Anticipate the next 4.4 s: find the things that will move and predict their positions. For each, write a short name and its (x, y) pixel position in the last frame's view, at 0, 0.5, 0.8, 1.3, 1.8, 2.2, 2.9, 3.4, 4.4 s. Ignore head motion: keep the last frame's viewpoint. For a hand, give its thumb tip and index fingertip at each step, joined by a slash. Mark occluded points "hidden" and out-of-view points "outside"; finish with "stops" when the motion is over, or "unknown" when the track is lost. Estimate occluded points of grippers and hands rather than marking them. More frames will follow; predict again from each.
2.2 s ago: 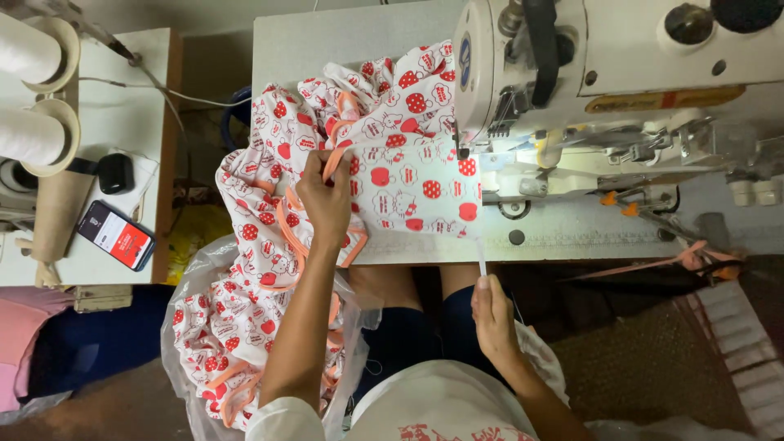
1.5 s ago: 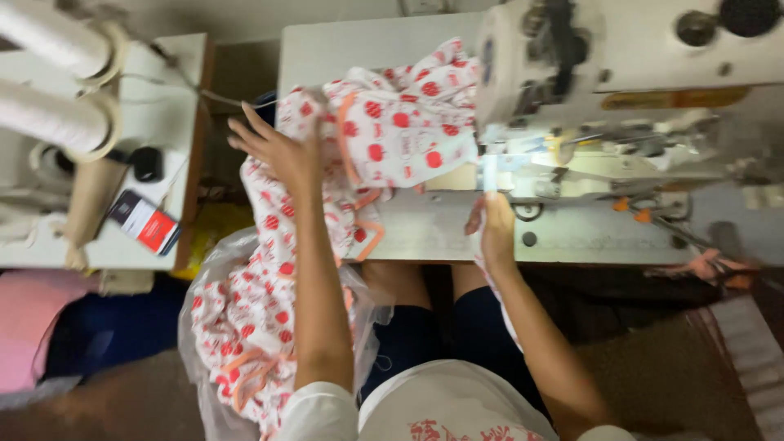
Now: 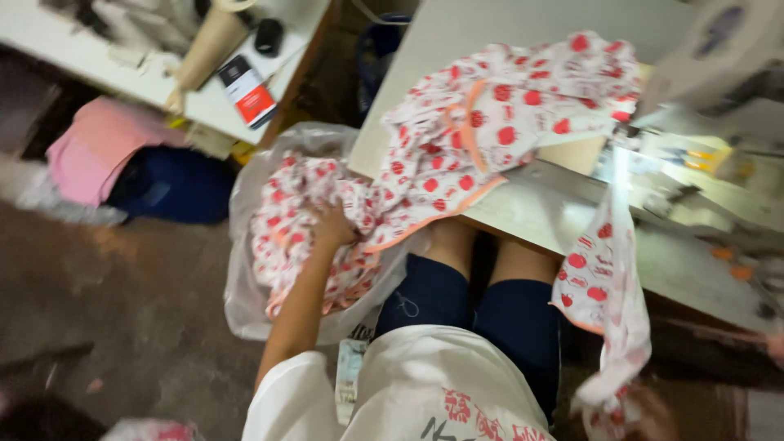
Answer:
strawberry-print garment piece with orange trim: (606, 294) (532, 300) (561, 296) (556, 236) (549, 227) (553, 227) (552, 221) (550, 236) (555, 193)
pile of strawberry-print garments: (316, 239) (342, 223) stops
left hand: (366, 227)/(339, 196) (546, 164)/(567, 225) (555, 256)/(553, 255) (558, 89)/(541, 108) (547, 125)/(537, 124) (571, 109)/(582, 98) (598, 158)/(585, 142) (584, 157)/(564, 156) (629, 52)/(614, 52)
right hand: (673, 389)/(674, 383) (475, 394)/(455, 372) (555, 360)/(594, 345) outside/(544, 438) (624, 239)/(631, 230) (603, 209)/(596, 206) (618, 208)/(609, 210) (596, 267)/(565, 254) (600, 208)/(579, 226)

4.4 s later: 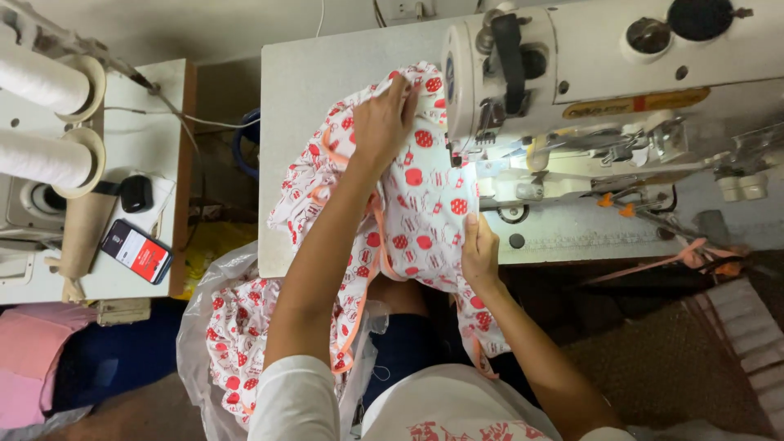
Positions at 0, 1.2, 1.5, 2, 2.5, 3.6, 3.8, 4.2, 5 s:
strawberry-print garment piece with orange trim: (431, 220) (415, 223) (411, 205) (407, 185) (417, 208) (398, 148) (407, 136) stops
strawberry-print garment piece with orange trim: hidden hidden hidden hidden hidden (522, 316) (529, 329) (466, 270) (446, 282)
left hand: (416, 93)/(406, 96) (347, 158)/(351, 166) (342, 119)/(344, 134) (415, 243)/(380, 215) (364, 218)/(364, 225) (364, 139)/(349, 130) (491, 254)/(487, 228) (401, 206)/(391, 204) (409, 189)/(400, 189)
right hand: (473, 217)/(467, 238) (481, 257)/(473, 280) (476, 250)/(471, 273) (470, 207)/(463, 225) (480, 315)/(477, 329) (524, 322)/(523, 322) (539, 395)/(538, 372) (566, 378)/(558, 368) (485, 295)/(467, 295)

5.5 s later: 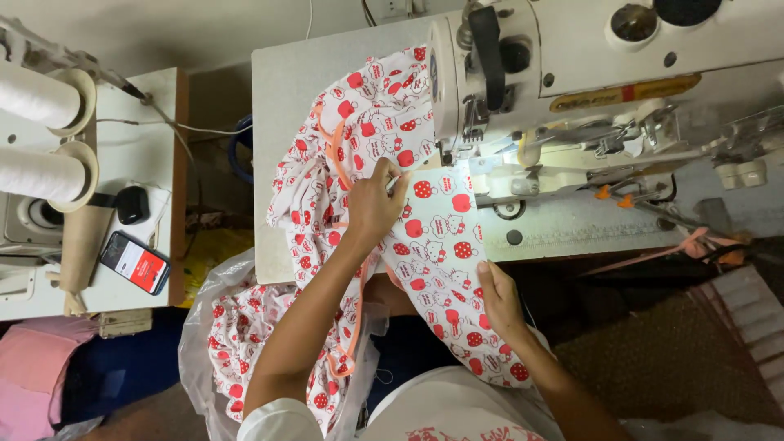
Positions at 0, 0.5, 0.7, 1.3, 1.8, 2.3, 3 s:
strawberry-print garment piece with orange trim: (447, 269) (437, 245) (432, 231) (427, 206) (431, 226) (426, 216) (411, 214)
left hand: (409, 177)/(395, 179) (407, 138)/(393, 144) (404, 118)/(389, 120) (428, 219)/(377, 185) (391, 196)/(392, 203) (383, 147)/(381, 157) (349, 258)/(352, 264)
right hand: (484, 265)/(477, 289) (474, 239)/(472, 264) (470, 246)/(466, 268) (469, 220)/(463, 241) (478, 256)/(473, 276) (480, 264)/(475, 285) (471, 235)/(471, 254)

